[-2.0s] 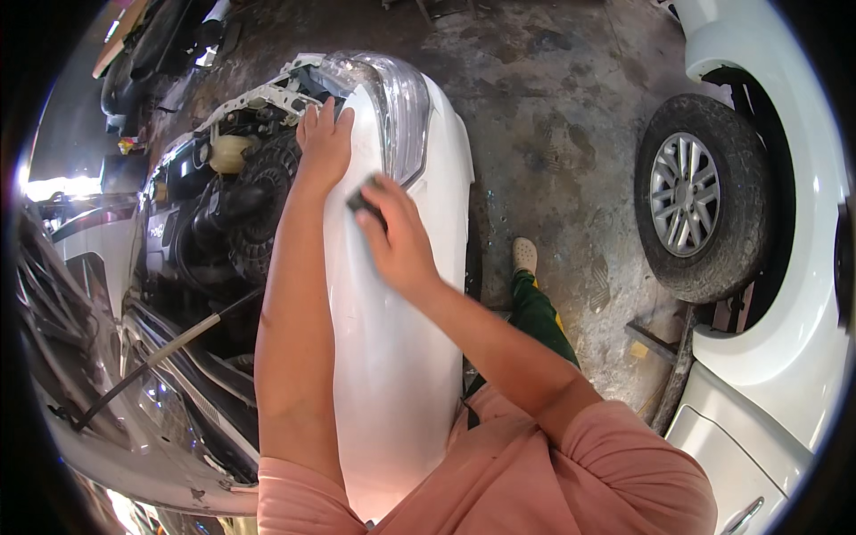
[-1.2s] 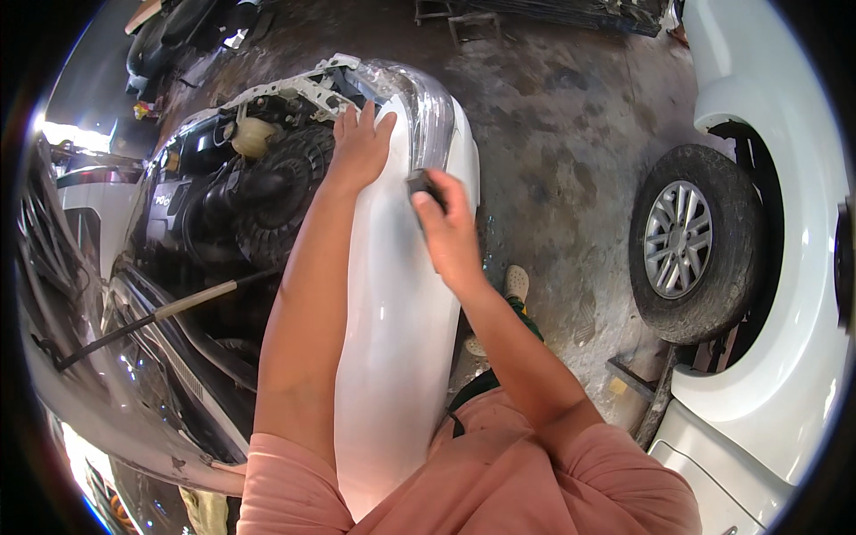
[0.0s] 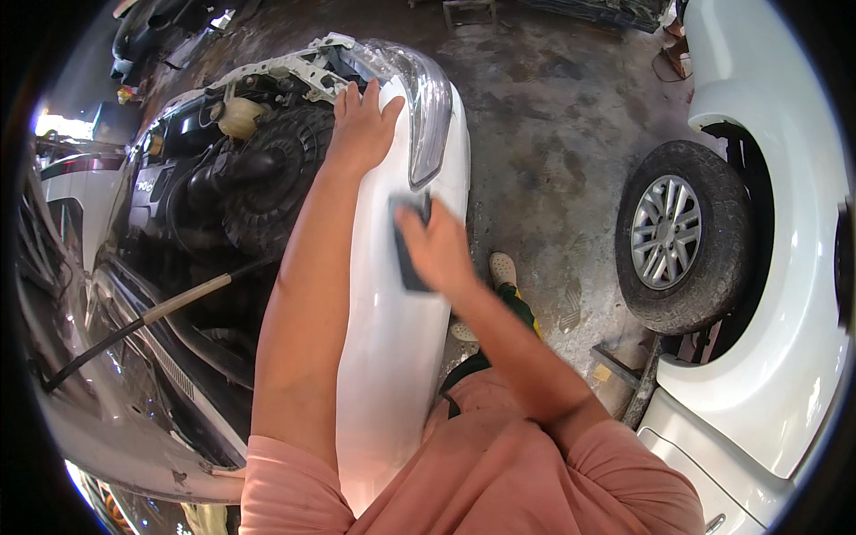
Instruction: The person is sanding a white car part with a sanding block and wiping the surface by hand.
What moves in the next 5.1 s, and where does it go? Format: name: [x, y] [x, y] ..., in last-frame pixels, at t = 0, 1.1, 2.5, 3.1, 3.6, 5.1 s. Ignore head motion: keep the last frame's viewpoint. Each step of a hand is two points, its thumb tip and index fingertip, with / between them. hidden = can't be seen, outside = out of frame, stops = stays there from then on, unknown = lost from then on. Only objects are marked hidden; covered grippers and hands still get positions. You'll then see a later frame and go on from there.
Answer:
black sanding block: [411, 241] [420, 202] [408, 245] [420, 184] [410, 262] [444, 218]
gray sandpaper sheet: [411, 247] [420, 211] [406, 245] [417, 184] [408, 262] [443, 224]
right hand: [403, 212]/[415, 213] [414, 165]/[427, 172] [399, 248]/[411, 233] [412, 190]/[428, 189] [402, 264]/[416, 250] [434, 195]/[447, 202]

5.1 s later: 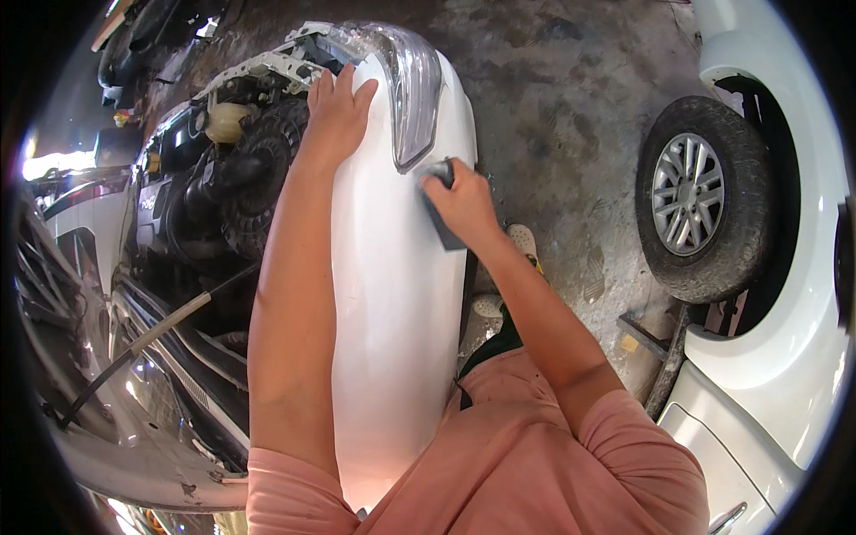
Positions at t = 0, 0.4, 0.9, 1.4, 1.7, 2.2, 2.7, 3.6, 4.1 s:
black sanding block: [441, 201] [444, 196] [443, 197] [436, 206] [440, 197] [406, 243] [417, 197] [396, 238] [423, 176]
gray sandpaper sheet: [441, 207] [444, 204] [443, 205] [434, 211] [439, 205] [404, 241] [417, 197] [396, 238] [423, 176]
right hand: [428, 177]/[444, 183] [430, 172]/[446, 175] [427, 178]/[443, 179] [423, 173]/[437, 181] [429, 169]/[442, 177] [397, 242]/[412, 229] [411, 215]/[430, 180] [402, 257]/[405, 220] [419, 197]/[426, 167]

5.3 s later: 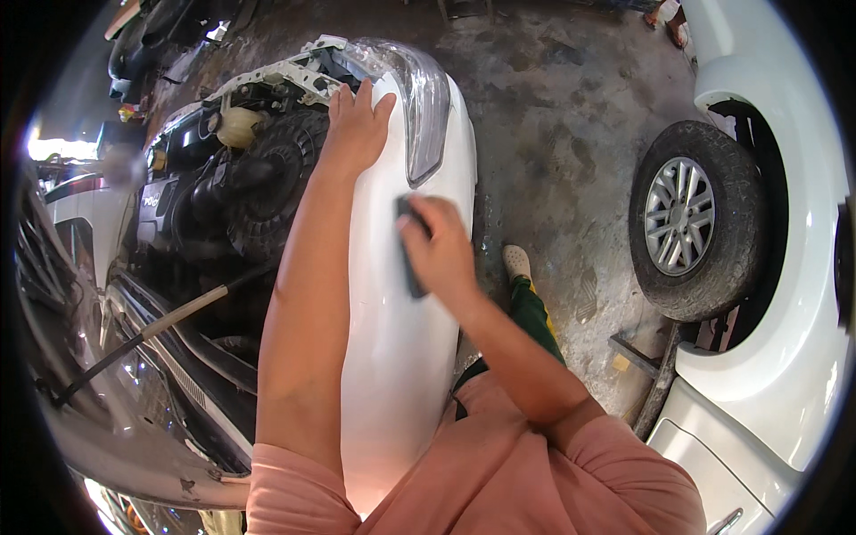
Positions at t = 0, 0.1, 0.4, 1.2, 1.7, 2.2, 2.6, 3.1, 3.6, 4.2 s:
black sanding block: [411, 238] [397, 255] [391, 263] [416, 228] [388, 244] [388, 244] [380, 211] [379, 186] [394, 246] [382, 184]
gray sandpaper sheet: [411, 247] [397, 265] [389, 273] [415, 241] [388, 244] [388, 244] [380, 211] [379, 186] [391, 246] [382, 184]
left hand: [396, 104]/[370, 80] [390, 98]/[362, 80] [388, 101]/[359, 82] [391, 109]/[368, 81] [370, 90]/[357, 79] [372, 86]/[361, 78] [363, 84]/[354, 78] [361, 86]/[351, 81] unknown
right hand: [411, 217]/[419, 196] [393, 242]/[400, 217] [385, 248]/[391, 221] [408, 210]/[421, 186] [385, 273]/[398, 229] [390, 262]/[400, 222] [382, 236]/[393, 197] [380, 213]/[389, 173] [386, 252]/[399, 215] [376, 199]/[399, 168]

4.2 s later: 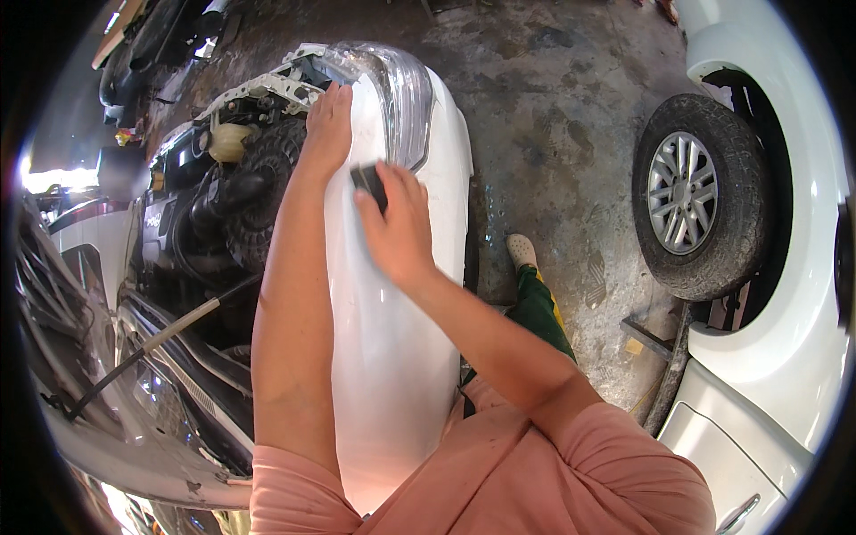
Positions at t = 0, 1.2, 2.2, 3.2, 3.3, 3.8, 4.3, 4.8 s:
black sanding block: [368, 185] [399, 208] [427, 189] [493, 236] [511, 238] [676, 260] [664, 293] [657, 281]
gray sandpaper sheet: [368, 185] [399, 208] [427, 189] [493, 236] [511, 238] [676, 260] [664, 293] [657, 281]
right hand: [362, 199]/[384, 167] [397, 219]/[407, 187] [421, 197]/[426, 176] [495, 260]/[494, 230] [516, 257]/[517, 228] [674, 267]/[680, 249] [662, 299]/[670, 283] [656, 286]/[663, 271]

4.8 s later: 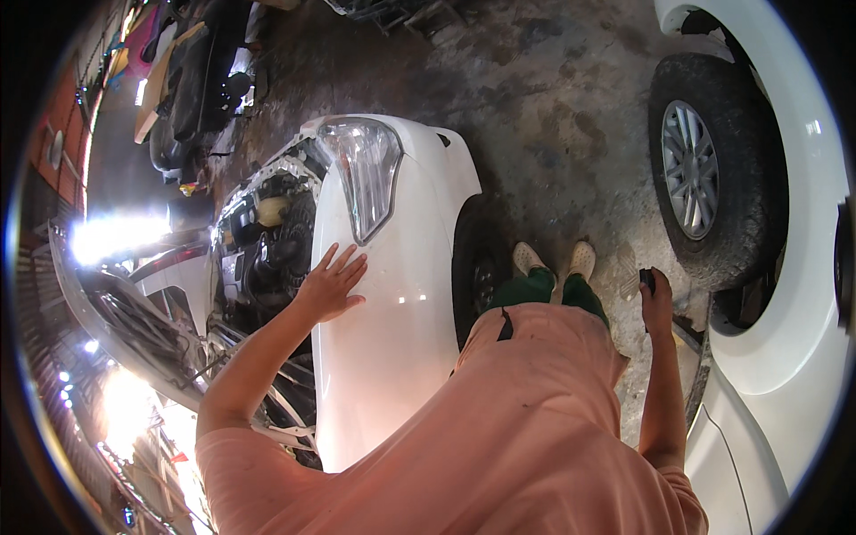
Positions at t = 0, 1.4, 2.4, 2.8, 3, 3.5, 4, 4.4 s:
black sanding block: [647, 280] [647, 272] [659, 261] [649, 248] [645, 247] [645, 249] [646, 251] [648, 258]
gray sandpaper sheet: [647, 280] [647, 272] [659, 261] [649, 248] [645, 247] [645, 249] [646, 251] [648, 258]
left hand: [365, 300]/[365, 264] [376, 266]/[352, 233] [402, 272]/[386, 240] [395, 289]/[378, 256] [393, 293]/[376, 261] [387, 267]/[366, 239] [395, 264]/[384, 236] [396, 276]/[386, 244]
right hand: [645, 285]/[654, 268] [644, 277]/[654, 257] [656, 266]/[665, 245] [648, 255]/[656, 234] [643, 253]/[651, 231] unknown

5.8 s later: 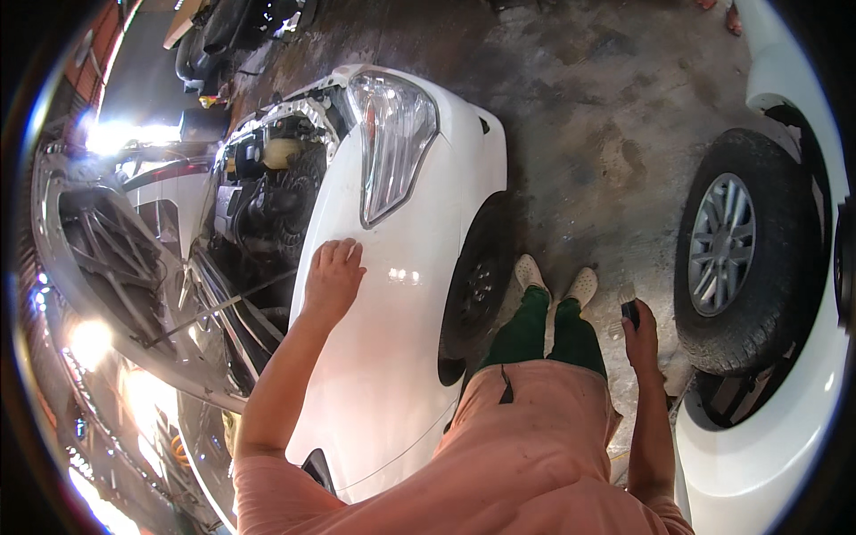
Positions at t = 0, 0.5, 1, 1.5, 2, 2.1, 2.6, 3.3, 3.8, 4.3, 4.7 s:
black sanding block: [630, 313] [616, 301] [608, 285] [528, 317] [430, 463] [425, 476] [440, 474] [457, 501] [457, 501] hidden hidden
gray sandpaper sheet: [630, 313] [616, 300] [607, 284] [526, 318] [424, 459] [418, 472] [440, 475] [480, 506] [431, 477] [421, 444] [412, 298]
left hand: [362, 272]/[360, 245] [351, 252]/[361, 233] [374, 263]/[377, 236] [448, 364]/[435, 340] [417, 469]/[426, 447] [410, 478]/[417, 459] [443, 479]/[445, 476] [482, 509]/[484, 504] [429, 490]/[429, 481] [444, 466]/[437, 448] [337, 375]/[330, 357]
right hand: [627, 321]/[638, 300] [612, 307]/[621, 288] [604, 291]/[611, 270] [523, 327]/[528, 299] [417, 462]/[413, 445] [409, 469]/[409, 460] [445, 474]/[440, 461] [474, 490]/[474, 483] [432, 472]/[427, 460] [420, 457]/[424, 443] [409, 322]/[406, 294]

